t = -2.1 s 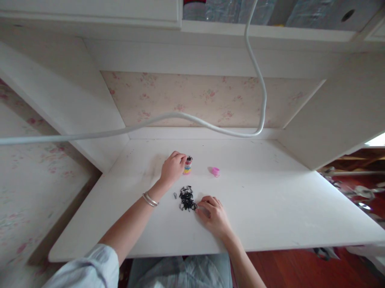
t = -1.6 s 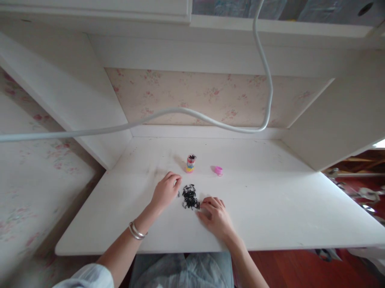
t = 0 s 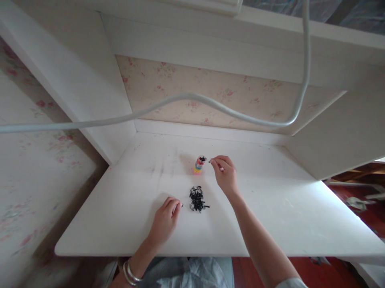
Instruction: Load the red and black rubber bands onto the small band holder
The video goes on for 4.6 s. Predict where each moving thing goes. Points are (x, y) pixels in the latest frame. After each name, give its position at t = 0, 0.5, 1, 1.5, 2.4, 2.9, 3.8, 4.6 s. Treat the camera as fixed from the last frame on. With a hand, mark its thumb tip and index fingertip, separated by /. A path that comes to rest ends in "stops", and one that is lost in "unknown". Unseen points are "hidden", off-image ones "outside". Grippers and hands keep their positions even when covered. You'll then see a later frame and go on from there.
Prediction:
black rubber band: (209, 162) (201, 159) (204, 158) hidden hidden hidden hidden hidden
black rubber band: (182, 205) (182, 204) (182, 204) (194, 169) (207, 160) (206, 159) hidden hidden
black rubber band: (208, 207) (208, 207) (208, 207) (208, 207) (208, 207) (207, 207) (215, 164) (205, 158)
left hand: (180, 205)/(182, 207) (180, 203)/(183, 206) (181, 203)/(183, 206) (192, 171)/(193, 171) (204, 160)/(206, 159) (203, 159)/(203, 154) (200, 157)/(200, 156) (190, 214)/(192, 209)
right hand: (214, 161)/(210, 162) (203, 157)/(202, 162) (205, 154)/(202, 161) (210, 153)/(204, 159) (220, 197)/(215, 196) (213, 210)/(209, 209) (220, 166)/(216, 167) (209, 155)/(206, 157)

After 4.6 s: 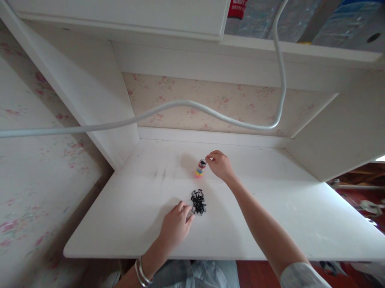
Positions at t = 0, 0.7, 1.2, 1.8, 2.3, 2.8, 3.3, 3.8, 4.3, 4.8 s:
black rubber band: hidden hidden (195, 211) (195, 191) (206, 161) hidden hidden hidden hidden hidden
black rubber band: hidden hidden (206, 206) (213, 204) (213, 205) (213, 204) (211, 171) (203, 162) hidden hidden
left hand: (191, 216)/(193, 211) (182, 209)/(193, 205) (196, 214)/(195, 211) (195, 190)/(194, 192) (204, 160)/(204, 160) (201, 160)/(202, 160) (173, 213)/(182, 207) (172, 218)/(181, 215) stops
right hand: (208, 158)/(205, 160) (213, 203)/(210, 205) (209, 211)/(205, 210) (218, 208)/(214, 211) (219, 208)/(214, 211) (218, 208)/(214, 211) (216, 174)/(212, 174) (207, 162)/(204, 163) (208, 167)/(201, 164) (212, 171)/(202, 163)

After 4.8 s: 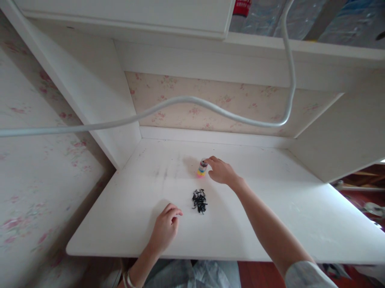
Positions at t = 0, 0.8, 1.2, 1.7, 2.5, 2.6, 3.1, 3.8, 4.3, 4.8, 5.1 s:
black rubber band: hidden hidden hidden (195, 207) (201, 169) (205, 161) (206, 161) hidden hidden hidden hidden
black rubber band: hidden hidden hidden hidden (211, 200) (213, 199) (213, 198) (211, 164) (206, 161) hidden hidden
left hand: (173, 218)/(183, 217) (175, 218)/(184, 216) (175, 218)/(184, 217) (193, 210)/(196, 208) (198, 169)/(198, 170) (203, 162)/(204, 163) (204, 160)/(205, 161) (183, 210)/(185, 211) (181, 214)/(183, 214) stops
right hand: (214, 171)/(204, 162) (213, 167)/(207, 163) (214, 165)/(208, 162) (215, 194)/(212, 192) (217, 202)/(211, 203) (219, 201)/(214, 202) (219, 199)/(215, 202) (215, 165)/(212, 166) (209, 161)/(207, 161) (209, 168)/(204, 164) (209, 170)/(204, 163)

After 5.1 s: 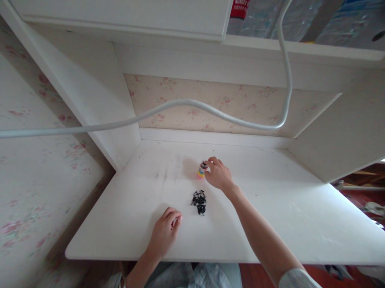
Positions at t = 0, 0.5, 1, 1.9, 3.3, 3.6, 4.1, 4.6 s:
black rubber band: hidden hidden (194, 203) (207, 162) hidden hidden hidden hidden
black rubber band: hidden hidden hidden hidden (208, 205) (210, 204) (211, 165) (204, 163)
black rubber band: hidden hidden hidden hidden hidden (199, 210) (195, 207) (189, 206)
left hand: (181, 216)/(185, 217) (186, 211)/(189, 213) (192, 207)/(193, 206) (204, 162)/(205, 163) (197, 215)/(198, 214) (199, 214)/(198, 214) (193, 210)/(195, 212) (185, 207)/(187, 208)
right hand: (209, 171)/(203, 164) (209, 169)/(205, 163) (217, 171)/(212, 164) (213, 211)/(207, 205) (212, 210)/(206, 207) (214, 206)/(211, 205) (213, 169)/(211, 168) (206, 162)/(205, 163)

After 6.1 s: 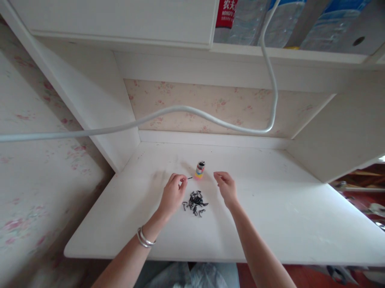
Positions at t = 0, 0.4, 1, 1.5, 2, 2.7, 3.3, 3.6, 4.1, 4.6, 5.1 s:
black rubber band: (190, 178) (202, 163) hidden hidden hidden hidden hidden hidden hidden hidden hidden
black rubber band: (206, 204) (206, 204) (206, 204) (206, 201) (207, 183) (202, 162) hidden hidden hidden hidden hidden
black rubber band: (185, 203) (185, 203) (185, 203) (185, 203) (185, 202) (183, 203) (181, 197) (192, 176) (203, 162) hidden hidden
black rubber band: hidden hidden hidden hidden (205, 198) (205, 198) (205, 198) (205, 198) (205, 198) (205, 198) (209, 186)
left hand: (186, 180)/(188, 180) (199, 162)/(200, 162) (197, 164)/(198, 163) (185, 202)/(185, 200) (183, 209)/(185, 209) (180, 208)/(182, 208) (176, 198)/(179, 199) (188, 178)/(190, 177) (201, 163)/(202, 163) (196, 168)/(198, 167) (182, 206)/(182, 204)
right hand: (215, 174)/(213, 175) (218, 202)/(215, 203) (214, 204)/(211, 203) (211, 205)/(207, 207) (212, 186)/(209, 186) (206, 164)/(203, 164) (213, 170)/(209, 169) (215, 197)/(211, 197) (216, 199)/(212, 199) (211, 202)/(208, 197) (213, 188)/(210, 189)

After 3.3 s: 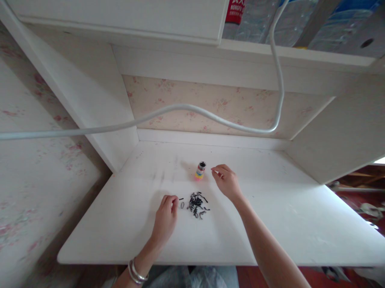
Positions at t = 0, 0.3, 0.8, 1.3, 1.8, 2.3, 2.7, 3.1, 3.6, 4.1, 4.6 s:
black rubber band: (181, 198) (193, 177) (204, 163) hidden hidden hidden hidden hidden hidden hidden hidden
black rubber band: (182, 205) (182, 205) (182, 205) (182, 205) (183, 204) (182, 204) (182, 203) (181, 199) (201, 164) hidden hidden
black rubber band: (205, 199) (205, 199) (205, 199) (205, 199) (210, 187) (203, 161) (203, 163) hidden hidden hidden hidden
left hand: (176, 200)/(179, 201) (189, 179)/(191, 179) (202, 165)/(203, 164) (198, 169)/(199, 168) (182, 209)/(183, 206) (179, 208)/(181, 208) (178, 206)/(180, 206) (177, 201)/(179, 202) (199, 165)/(200, 165) (200, 166)/(201, 165) (188, 184)/(189, 183)
right hand: (215, 172)/(210, 171) (216, 198)/(211, 198) (217, 201)/(212, 201) (211, 204)/(208, 199) (214, 190)/(211, 190) (207, 163)/(205, 163) (208, 164)/(204, 163) (215, 171)/(211, 171) (215, 202)/(210, 201) (216, 201)/(210, 200) (209, 210)/(205, 206)

